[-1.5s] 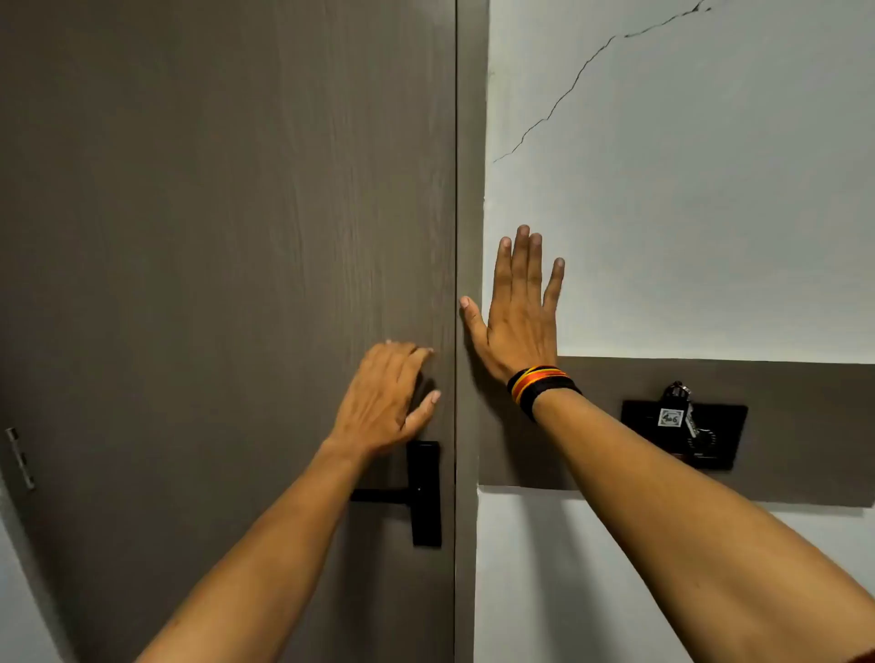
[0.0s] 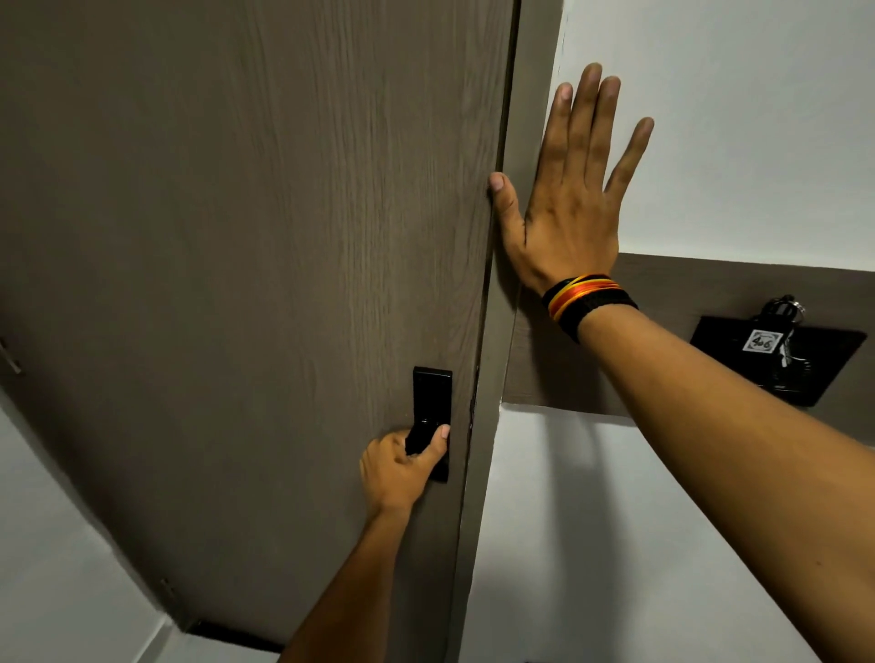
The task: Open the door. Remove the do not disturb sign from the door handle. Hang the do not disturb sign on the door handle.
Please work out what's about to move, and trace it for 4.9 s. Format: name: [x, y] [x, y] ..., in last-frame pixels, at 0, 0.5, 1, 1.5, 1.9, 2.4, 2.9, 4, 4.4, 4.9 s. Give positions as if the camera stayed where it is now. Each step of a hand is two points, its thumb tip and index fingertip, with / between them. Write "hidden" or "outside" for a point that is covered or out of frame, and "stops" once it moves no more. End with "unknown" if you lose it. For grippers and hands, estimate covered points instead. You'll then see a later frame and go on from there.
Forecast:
brown wooden door with black handle: [273, 314] [227, 315] [181, 394] [64, 448] outside [9, 492] [15, 467] [111, 333] [154, 304] [233, 282]
white do not disturb sign: hidden hidden [406, 589] outside outside outside [331, 652] [489, 354] [577, 314] [618, 319]
left hand: [443, 425]/[410, 468] [415, 498]/[363, 523] [336, 615]/[264, 614] outside outside outside outside [301, 662]/outside [399, 553]/[308, 554] [442, 456]/[372, 466]
right hand: [495, 166]/[572, 92] [519, 366]/[518, 325] [411, 561]/[384, 536] outside outside outside [285, 597]/[313, 604] [476, 248]/[534, 269] [562, 212]/[628, 221] [592, 223]/[642, 235]

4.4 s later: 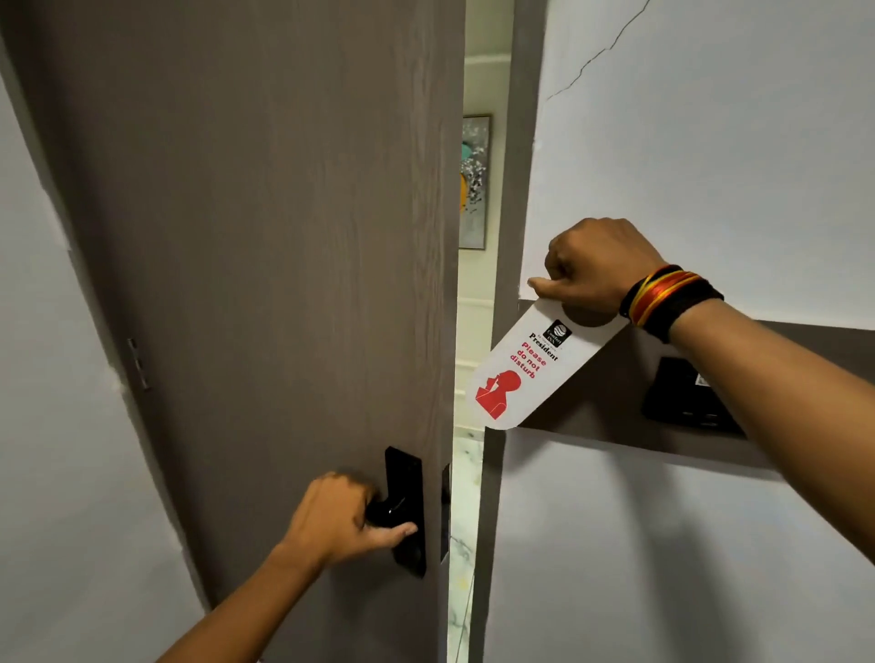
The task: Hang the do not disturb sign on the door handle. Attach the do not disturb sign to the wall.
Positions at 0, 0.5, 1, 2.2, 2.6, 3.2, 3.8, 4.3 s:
brown wooden door with black handle: [280, 328] [321, 316] [350, 317] [341, 308] [318, 301] [318, 301] [318, 301] hidden
white do not disturb sign: [547, 349] [586, 355] [575, 350] [573, 353] [548, 373] [615, 391] outside outside
left hand: [413, 525]/[348, 518] [454, 462]/[400, 467] [462, 432]/[427, 462] [469, 432]/[420, 439] [503, 386]/[511, 407] [567, 409]/[585, 419] outside outside
right hand: [534, 278]/[581, 284] [563, 285]/[601, 294] [556, 286]/[596, 294] [550, 281]/[587, 293] [521, 302]/[559, 313] [652, 434]/[645, 429] outside outside

